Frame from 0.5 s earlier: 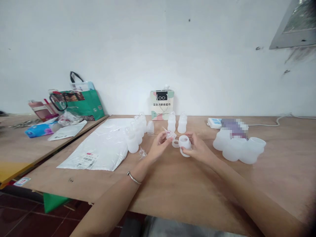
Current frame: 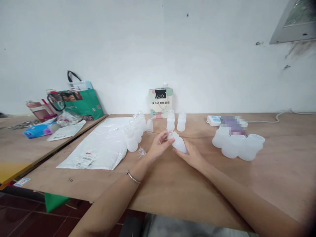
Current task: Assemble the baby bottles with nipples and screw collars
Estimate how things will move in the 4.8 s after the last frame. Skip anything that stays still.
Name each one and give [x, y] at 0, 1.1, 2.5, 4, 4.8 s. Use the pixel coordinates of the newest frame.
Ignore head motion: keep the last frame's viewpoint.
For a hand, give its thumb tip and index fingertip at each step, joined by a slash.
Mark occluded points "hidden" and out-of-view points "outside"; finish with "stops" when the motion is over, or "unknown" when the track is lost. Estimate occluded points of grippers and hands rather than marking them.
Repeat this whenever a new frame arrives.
frosted baby bottle: [179, 145] [179, 146] [183, 158] [178, 147] [179, 149]
clear bottle cap: hidden hidden hidden [174, 123] [177, 136]
left hand: [175, 139]/[175, 134] [169, 135]/[165, 125] unknown
right hand: [176, 149]/[177, 142] [175, 149]/[176, 142] [183, 150]/[174, 158] [171, 151]/[174, 138] [172, 151]/[173, 141]

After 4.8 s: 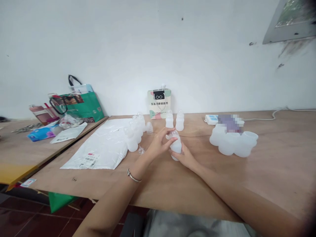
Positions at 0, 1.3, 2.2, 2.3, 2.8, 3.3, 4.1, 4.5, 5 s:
frosted baby bottle: [176, 147] [191, 121] stops
screw collar with nipple: [174, 136] [191, 114] stops
clear bottle cap: [173, 134] [191, 113] stops
clear silicone nipple: [147, 160] [147, 160] [147, 160] [147, 160] [157, 141] [171, 138] [174, 141] [175, 145] [175, 145]
left hand: [176, 139]/[176, 130] [166, 138]/[164, 125] [154, 154]/[153, 150] [153, 162]/[153, 155] [157, 148]/[162, 144] [172, 141]/[174, 139] [176, 148]/[176, 141] [177, 151]/[176, 140] [179, 149]/[176, 140]
right hand: [170, 150]/[171, 140] [187, 123]/[192, 119] [180, 140]/[177, 144] [180, 140]/[177, 142] [179, 140]/[176, 139] [176, 140]/[173, 137] [175, 144]/[174, 139] [173, 147]/[174, 144] [174, 147]/[173, 143]

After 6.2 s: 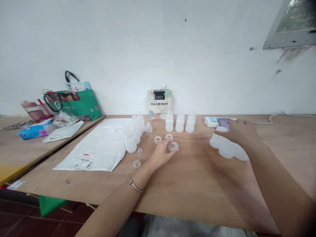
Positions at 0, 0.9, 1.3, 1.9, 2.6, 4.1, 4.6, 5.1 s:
white screw collar: [173, 147] [170, 139] [170, 139] [163, 134] [175, 132] [170, 134] stops
clear silicone nipple: [173, 145] [168, 137] [167, 136] [160, 129] [173, 128] [168, 129] [166, 132] [168, 130]
frosted baby bottle: [217, 139] [179, 147] [180, 152] [174, 145] [182, 143] [178, 148] stops
left hand: [177, 150]/[176, 142] [174, 141]/[174, 137] [175, 143]/[176, 135] [164, 133]/[167, 128] [167, 136]/[165, 130] [163, 132]/[169, 128] [171, 138]/[167, 136] [170, 137]/[167, 133]
right hand: [216, 130]/[229, 126] [173, 148]/[173, 137] [174, 147]/[181, 137] [172, 155]/[175, 147] [179, 151]/[179, 141] [174, 152]/[176, 148] [176, 154]/[179, 149] [174, 154]/[178, 151]

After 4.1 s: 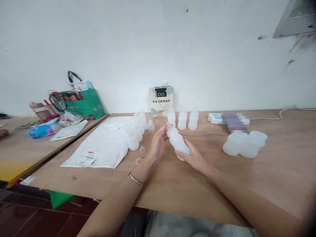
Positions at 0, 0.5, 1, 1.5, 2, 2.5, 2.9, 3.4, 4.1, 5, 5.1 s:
clear silicone nipple: [169, 126] [167, 129] [169, 127] [168, 131] [169, 127] [169, 129] [170, 130] [171, 131] [175, 130] stops
frosted baby bottle: [180, 145] [180, 145] [181, 145] [181, 147] [184, 151] [183, 149] [185, 154] [182, 153] [181, 150] stops
left hand: [164, 129]/[171, 125] [173, 135]/[169, 133] [171, 134]/[168, 130] [175, 136]/[173, 132] [171, 135]/[172, 126] [171, 134]/[172, 128] [173, 136]/[177, 128] [174, 136]/[176, 129] [173, 134]/[178, 129] [157, 125]/[152, 118] [156, 126]/[154, 120]
right hand: [176, 150]/[178, 146] [178, 152]/[181, 146] [176, 151]/[180, 148] [178, 152]/[181, 146] [186, 148]/[174, 150] [184, 144]/[174, 148] [184, 144]/[174, 154] [179, 149]/[176, 153] [179, 147]/[174, 147] [175, 151]/[177, 145] [174, 152]/[177, 146]

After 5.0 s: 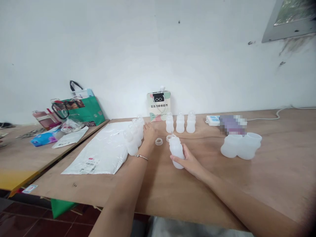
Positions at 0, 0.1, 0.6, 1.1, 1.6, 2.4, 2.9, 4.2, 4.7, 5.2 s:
white screw collar: [173, 139] [172, 139] [172, 138] [175, 138] [173, 137] [160, 119] stops
clear silicone nipple: [172, 136] [171, 136] [171, 135] [173, 134] [171, 134] [160, 116] stops
frosted baby bottle: [177, 153] [176, 153] [177, 153] [178, 154] [177, 152] [160, 126] stops
clear bottle cap: hidden hidden [168, 124] [172, 135] [171, 135] [160, 116] stops
white screw collar: [159, 142] [159, 142] [159, 142] [159, 142] [159, 142] [159, 142] [159, 142] [161, 141] [176, 144] [174, 145]
clear silicone nipple: [137, 165] [137, 165] [137, 165] [137, 165] [137, 165] hidden hidden [154, 144] [169, 140] [171, 145]
left hand: [155, 129]/[151, 122] [155, 130]/[152, 125] [162, 120]/[160, 116] [174, 138]/[174, 131] [174, 142]/[173, 131] [163, 123]/[158, 118] [164, 121]/[155, 116] [156, 147]/[155, 142] [173, 144]/[169, 135] [174, 148]/[175, 141]
right hand: [172, 155]/[174, 148] [171, 156]/[174, 149] [171, 156]/[174, 149] [173, 155]/[174, 148] [172, 155]/[174, 147] [183, 144]/[184, 142] [180, 146]/[182, 143] [162, 142]/[162, 142] [180, 143]/[177, 143] [178, 144]/[175, 143]

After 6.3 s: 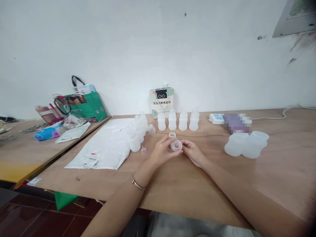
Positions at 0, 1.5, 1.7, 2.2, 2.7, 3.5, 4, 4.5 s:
white screw collar: [176, 145] [175, 148] [175, 145] [174, 144] [172, 139] [174, 138] [175, 140] [176, 137]
clear silicone nipple: [176, 145] [175, 148] [175, 143] [174, 142] [171, 137] [170, 135] [172, 138] [172, 134]
frosted baby bottle: [234, 145] [234, 145] [234, 145] [234, 144] [191, 144] [183, 148] [185, 148] [187, 146]
left hand: [181, 152]/[179, 140] [179, 154]/[179, 146] [179, 149]/[179, 141] [179, 147]/[178, 140] [176, 142]/[175, 137] [177, 142]/[177, 135] [178, 147]/[177, 138] [176, 142]/[174, 132]
right hand: [177, 146]/[177, 145] [177, 143]/[178, 142] [192, 132]/[190, 131] [233, 138]/[235, 137] [190, 137]/[192, 134] [180, 154]/[181, 144] [183, 153]/[183, 141] [182, 151]/[183, 139]

